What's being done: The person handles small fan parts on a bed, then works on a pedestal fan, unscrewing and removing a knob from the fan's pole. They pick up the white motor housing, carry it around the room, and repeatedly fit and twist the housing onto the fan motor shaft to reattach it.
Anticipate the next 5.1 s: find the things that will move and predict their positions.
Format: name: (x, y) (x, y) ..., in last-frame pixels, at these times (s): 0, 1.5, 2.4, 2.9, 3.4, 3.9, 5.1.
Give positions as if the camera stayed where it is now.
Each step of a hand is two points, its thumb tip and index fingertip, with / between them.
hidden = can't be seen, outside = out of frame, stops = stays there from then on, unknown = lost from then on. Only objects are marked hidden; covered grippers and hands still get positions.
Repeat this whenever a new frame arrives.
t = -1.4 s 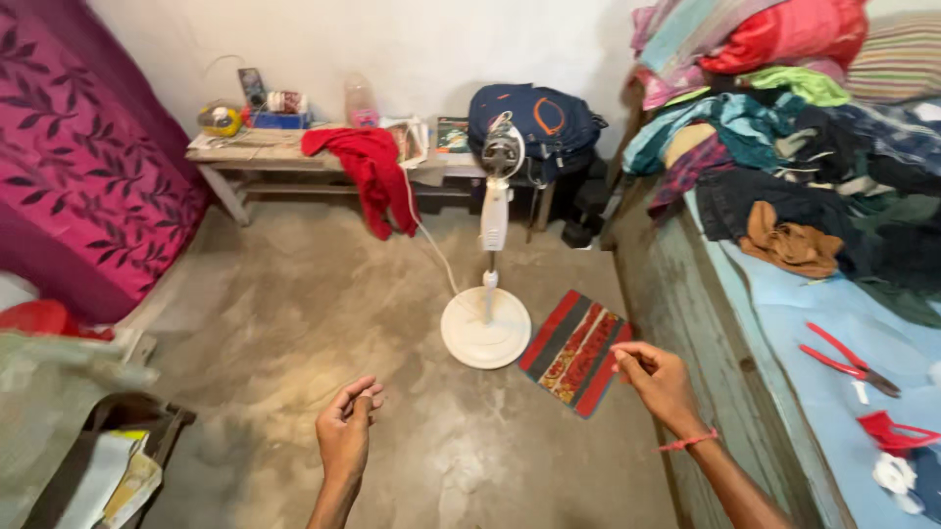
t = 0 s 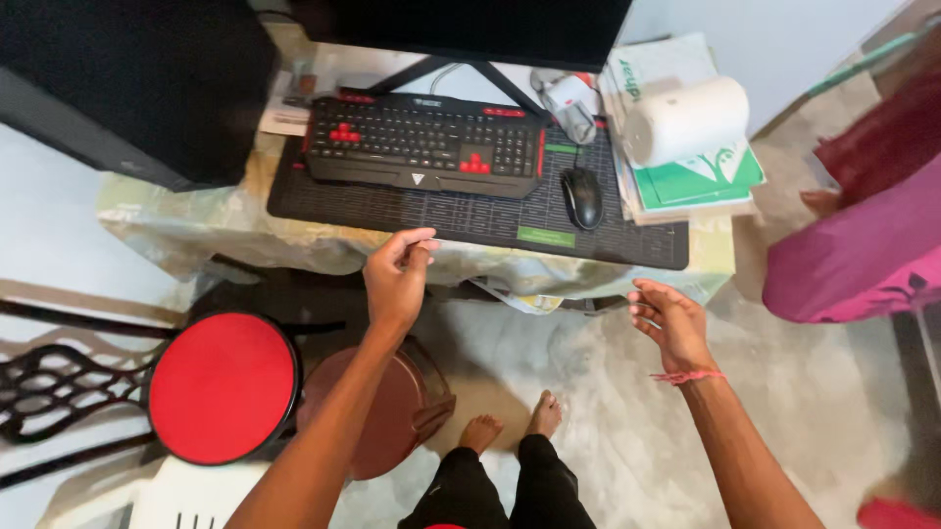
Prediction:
white motor housing: (685, 121) (649, 164) outside outside outside outside outside
left hand: (421, 246)/(429, 234) (377, 329)/(349, 295) outside outside outside outside outside
right hand: (650, 293)/(638, 286) (739, 121)/(708, 110) outside unknown

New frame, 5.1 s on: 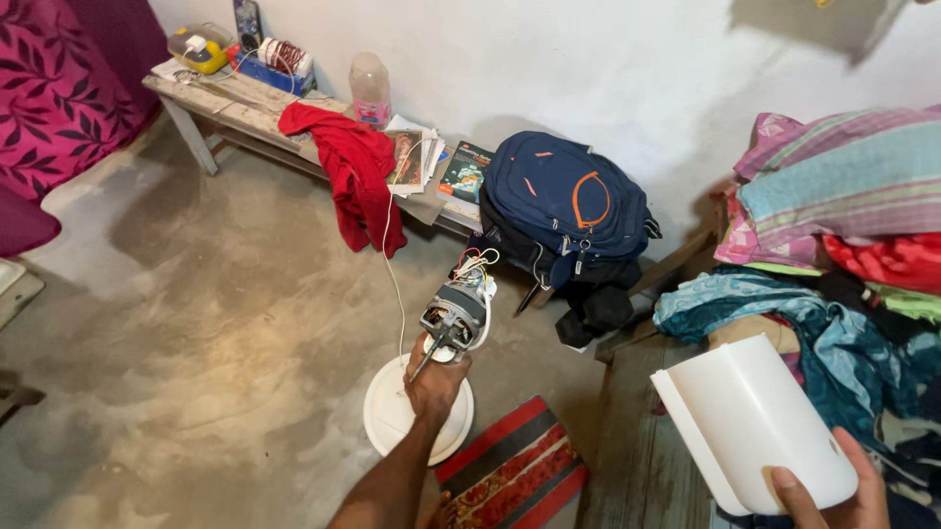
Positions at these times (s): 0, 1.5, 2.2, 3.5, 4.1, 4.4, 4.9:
white motor housing: (753, 426) (630, 336) (528, 349) (344, 326) (288, 312) (287, 318) (280, 321)
white pedestal fan: (438, 367) (389, 351) (353, 364) (348, 377) stops
left hand: (471, 341)/(436, 316) (396, 330)/(370, 301) (333, 351)/(330, 315) (239, 287)/(232, 244) (246, 287)/(239, 244) (233, 267)/(237, 245) (261, 271)/(285, 244)
right hand: (779, 469)/(835, 445) (658, 368)/(682, 324) (544, 397)/(573, 325) (361, 380)/(396, 309) (288, 363)/(346, 283) (284, 368)/(345, 274) (260, 334)/(364, 263)

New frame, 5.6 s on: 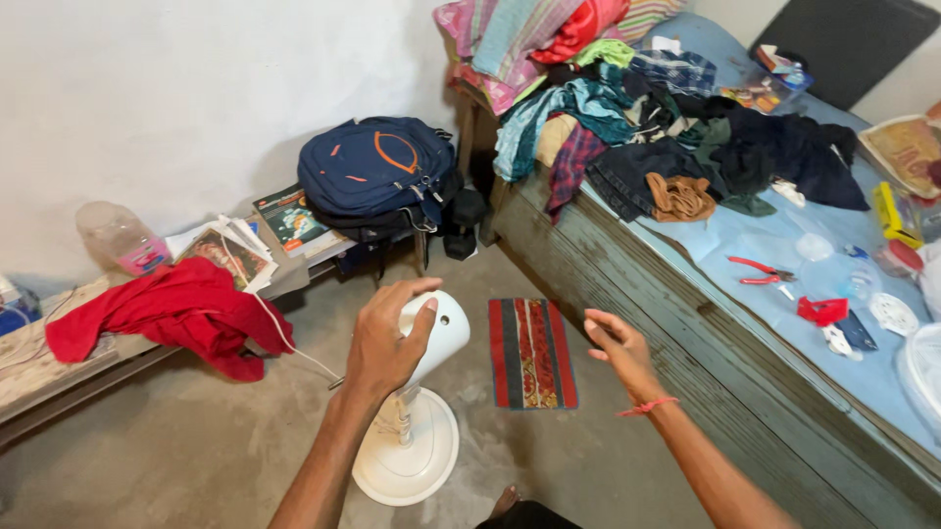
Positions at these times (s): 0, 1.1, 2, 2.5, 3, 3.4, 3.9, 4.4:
white motor housing: (434, 332) hidden hidden hidden (393, 330) stops
small white knob pin: (785, 292) (785, 292) (776, 307) (810, 296) (808, 279) (741, 278) (625, 297) (524, 281)
left hand: (430, 305)/(433, 284) (758, 291)/(762, 285) (662, 217)/(662, 213) (688, 205)/(686, 198) (685, 238)/(683, 229) (594, 305)/(594, 292) (472, 396)/(465, 377) (528, 292)/(517, 274)
right hand: (585, 317)/(581, 304) (867, 430)/(864, 423) (767, 306)/(766, 298) (817, 297)/(811, 289) (813, 257)/(804, 266) (752, 263)/(736, 265) (636, 290)/(622, 292) (529, 259)/(515, 268)

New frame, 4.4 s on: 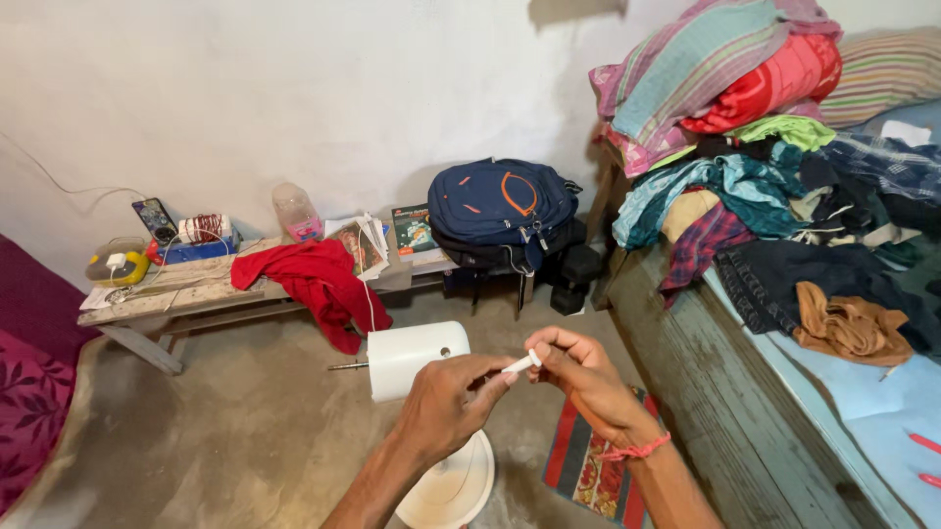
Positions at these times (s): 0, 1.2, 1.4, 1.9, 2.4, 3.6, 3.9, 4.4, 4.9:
white motor housing: (415, 357) (443, 361) stops
small white knob pin: (522, 363) (405, 318) (408, 324) (424, 330) (415, 336) (412, 341) (411, 343) (411, 350) hidden
left hand: (512, 375)/(514, 353) (441, 403)/(448, 328) stops
right hand: (542, 341)/(530, 346) (455, 361)/(447, 346) (456, 361)/(449, 350) (439, 359)/(461, 348) (452, 360)/(443, 348) (452, 359)/(448, 348) (454, 359)/(432, 344) (448, 361)/(438, 349) (433, 345)/(468, 351)

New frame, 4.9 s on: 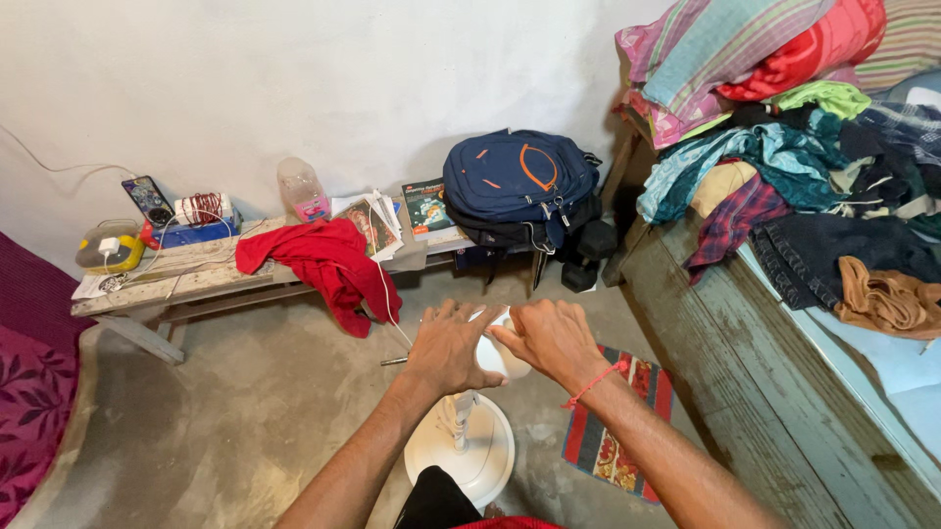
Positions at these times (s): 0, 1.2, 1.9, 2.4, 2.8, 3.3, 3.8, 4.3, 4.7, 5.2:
right hand: (491, 332)/(527, 337) (511, 348)/(510, 331) (517, 351)/(506, 336) (495, 336)/(526, 334) (514, 351)/(500, 337) (497, 321)/(532, 339) (511, 344)/(504, 331) (527, 344)/(514, 326) (522, 346)/(507, 331) (518, 349)/(504, 337)

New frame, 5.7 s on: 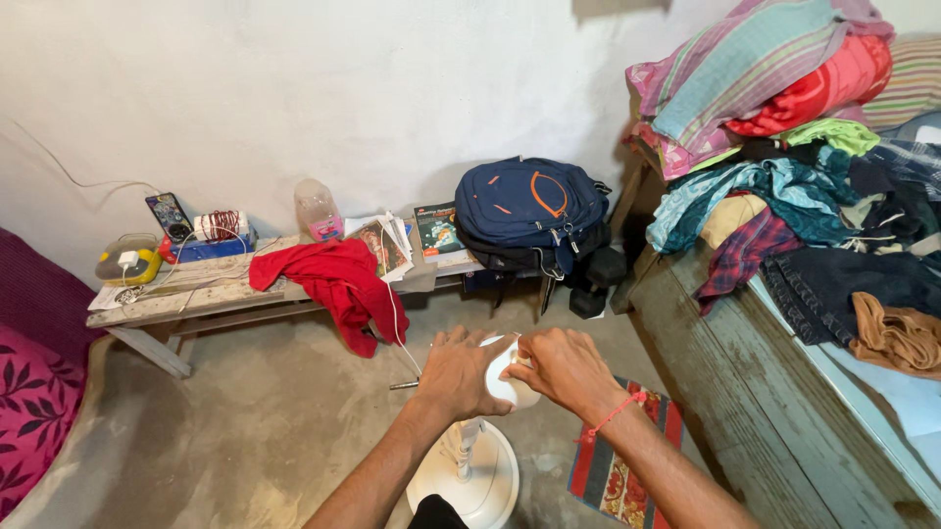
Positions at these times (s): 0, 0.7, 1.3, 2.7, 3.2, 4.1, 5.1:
right hand: (506, 372)/(530, 361) (521, 374)/(517, 360) (516, 369)/(516, 341) (513, 383)/(512, 346) (517, 379)/(518, 354) (520, 370)/(515, 361) (522, 374)/(508, 361)

